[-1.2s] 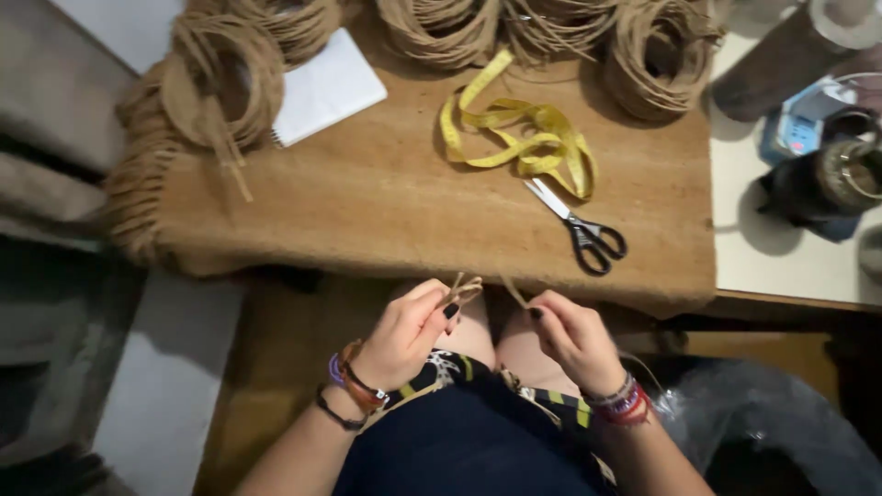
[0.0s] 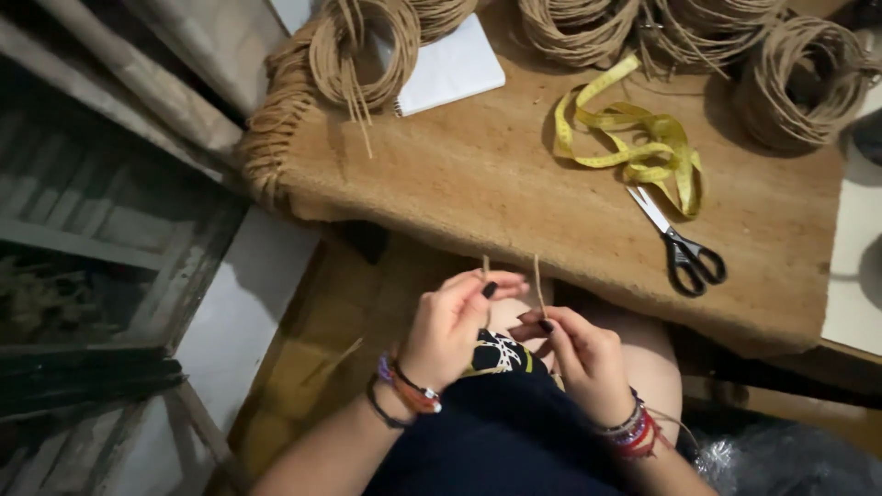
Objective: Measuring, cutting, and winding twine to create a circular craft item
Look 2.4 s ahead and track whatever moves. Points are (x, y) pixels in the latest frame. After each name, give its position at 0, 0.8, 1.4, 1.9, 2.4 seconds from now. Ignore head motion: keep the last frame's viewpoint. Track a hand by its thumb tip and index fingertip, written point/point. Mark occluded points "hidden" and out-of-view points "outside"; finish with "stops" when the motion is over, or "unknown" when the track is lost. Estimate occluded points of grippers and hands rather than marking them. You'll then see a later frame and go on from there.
length of brown twine: (539, 296) (537, 311) (563, 323) (574, 309) (617, 370)
left hand: (489, 288)/(519, 281) (536, 288)/(564, 300) (564, 304)/(590, 301) (490, 242)/(516, 247) (596, 375)/(602, 373)
right hand: (547, 325)/(528, 319) (545, 335)/(522, 340) (575, 353)/(550, 360) (669, 361)/(651, 369) (651, 384)/(641, 383)

